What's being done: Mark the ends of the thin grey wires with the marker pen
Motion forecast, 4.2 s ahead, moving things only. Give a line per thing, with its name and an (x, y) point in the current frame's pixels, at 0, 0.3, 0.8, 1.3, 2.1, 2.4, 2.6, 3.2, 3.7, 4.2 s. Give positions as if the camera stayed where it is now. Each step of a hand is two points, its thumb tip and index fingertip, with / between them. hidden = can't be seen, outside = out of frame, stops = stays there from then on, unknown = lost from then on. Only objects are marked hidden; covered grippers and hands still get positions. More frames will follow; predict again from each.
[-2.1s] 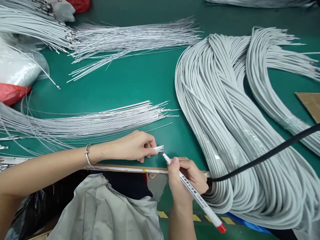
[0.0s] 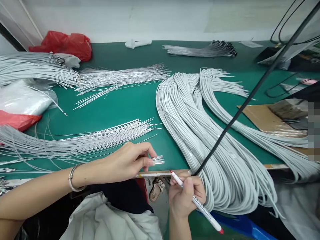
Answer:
white marker pen with red end: (197, 203) (199, 213) (149, 206) (131, 215) (131, 208) (132, 203) (137, 198) (205, 143) (160, 59) (164, 132)
small bunch of thin grey wires: (156, 161) (158, 166) (162, 162) (162, 174) (163, 158) (165, 159) (158, 159) (126, 128) (122, 67) (121, 77)
left hand: (152, 161)/(153, 164) (154, 166)/(154, 169) (156, 168)/(162, 162) (159, 182)/(155, 185) (161, 170)/(152, 169) (162, 168)/(158, 170) (148, 153)/(152, 137) (41, 136)/(31, 138) (99, 78)/(99, 82) (104, 80)/(101, 78)
right hand: (186, 177)/(180, 183) (189, 184)/(180, 187) (135, 173)/(131, 169) (110, 179)/(112, 176) (116, 168)/(114, 178) (121, 166)/(119, 176) (128, 163)/(124, 168) (185, 117)/(183, 119) (154, 51)/(150, 65) (153, 114)/(153, 108)

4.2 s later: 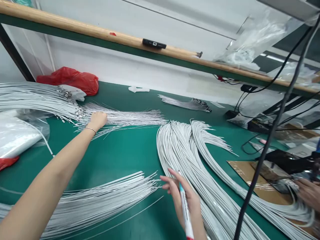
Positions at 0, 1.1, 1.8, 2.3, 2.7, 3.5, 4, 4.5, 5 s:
white marker pen with red end: (185, 210) outside outside outside outside outside outside outside outside
small bunch of thin grey wires: hidden (76, 207) outside outside outside outside outside outside outside
left hand: (110, 119)/(108, 116) (111, 210)/(105, 204) outside outside outside outside outside outside outside
right hand: (169, 180)/(166, 168) outside/(175, 229) outside/(156, 232) unknown

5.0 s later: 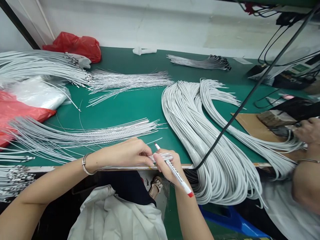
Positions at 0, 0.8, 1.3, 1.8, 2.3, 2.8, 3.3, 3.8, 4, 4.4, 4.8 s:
white marker pen with red end: (174, 171) (181, 176) (170, 180) (185, 170) (183, 167) (183, 165) (186, 167) (189, 174) (183, 175) (177, 176) (184, 169)
small bunch of thin grey wires: (135, 165) (124, 156) (125, 158) (125, 163) (121, 164) (120, 164) (121, 166) (120, 159) (120, 158) (120, 158) (117, 158)
left hand: (155, 162)/(145, 167) (156, 154)/(149, 160) (164, 153)/(159, 159) (164, 162)/(153, 170) (161, 162)/(153, 168) (161, 159)/(156, 163) (163, 161)/(154, 165) (160, 152)/(154, 159) (161, 151)/(155, 158) (160, 152)/(156, 159) (158, 152)/(152, 158)
right hand: (153, 154)/(160, 169) (168, 152)/(173, 134) (162, 154)/(170, 137) (160, 152)/(167, 165) (160, 152)/(166, 162) (161, 149)/(168, 162) (161, 149)/(167, 162) (173, 149)/(168, 135) (167, 151)/(164, 134) (163, 151)/(163, 135) (167, 146)/(162, 142)

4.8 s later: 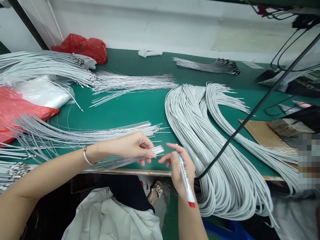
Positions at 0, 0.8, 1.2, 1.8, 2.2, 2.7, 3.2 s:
white marker pen with red end: (186, 179) (190, 190) (178, 192) (194, 176) (188, 171) stops
small bunch of thin grey wires: (115, 163) (117, 165) (123, 163) (126, 159) (131, 159) (131, 160) (128, 159)
left hand: (158, 159)/(152, 164) (165, 159)/(158, 168) (169, 160)/(163, 166) (163, 160)/(156, 163) (165, 159)/(161, 164) (169, 160)/(163, 164) (167, 158)/(161, 164)
right hand: (167, 153)/(163, 148) (172, 155)/(165, 145) (167, 160)/(168, 145) (179, 158)/(176, 157) (167, 155)/(171, 163) (169, 153)/(174, 165) (172, 153)/(170, 159)

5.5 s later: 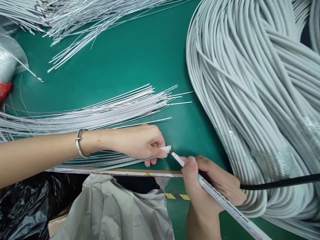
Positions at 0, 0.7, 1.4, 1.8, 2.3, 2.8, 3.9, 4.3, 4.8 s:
white marker pen with red end: (220, 199) (237, 206) (234, 208) (225, 203) (223, 202) (244, 220) hidden hidden hidden
right hand: (183, 157)/(181, 168) (192, 159)/(188, 173) (191, 159)/(186, 172) (183, 155)/(182, 160) (182, 153)/(180, 161) (248, 179)/(213, 153) unknown

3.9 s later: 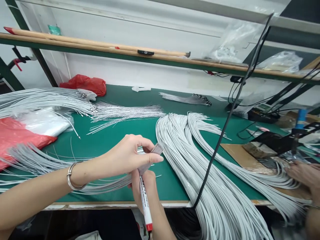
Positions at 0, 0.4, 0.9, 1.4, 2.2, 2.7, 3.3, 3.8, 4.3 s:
white marker pen with red end: (145, 200) (144, 206) (144, 204) (143, 203) (144, 179) (254, 199) (179, 102) (196, 163) (177, 199)
small bunch of thin grey wires: (107, 185) (100, 191) (99, 191) (99, 191) (130, 165) (152, 155) (138, 107) (131, 109) hidden
left hand: (163, 158)/(154, 162) (154, 160)/(149, 165) (150, 154)/(143, 164) (148, 151)/(140, 163) unknown
right hand: (132, 168)/(126, 178) (129, 171)/(122, 180) (130, 169)/(125, 180) (130, 168)/(125, 180) (136, 160)/(134, 170) (219, 145)/(202, 155) (174, 94)/(170, 102) (182, 151)/(179, 158) (168, 176)/(164, 182)

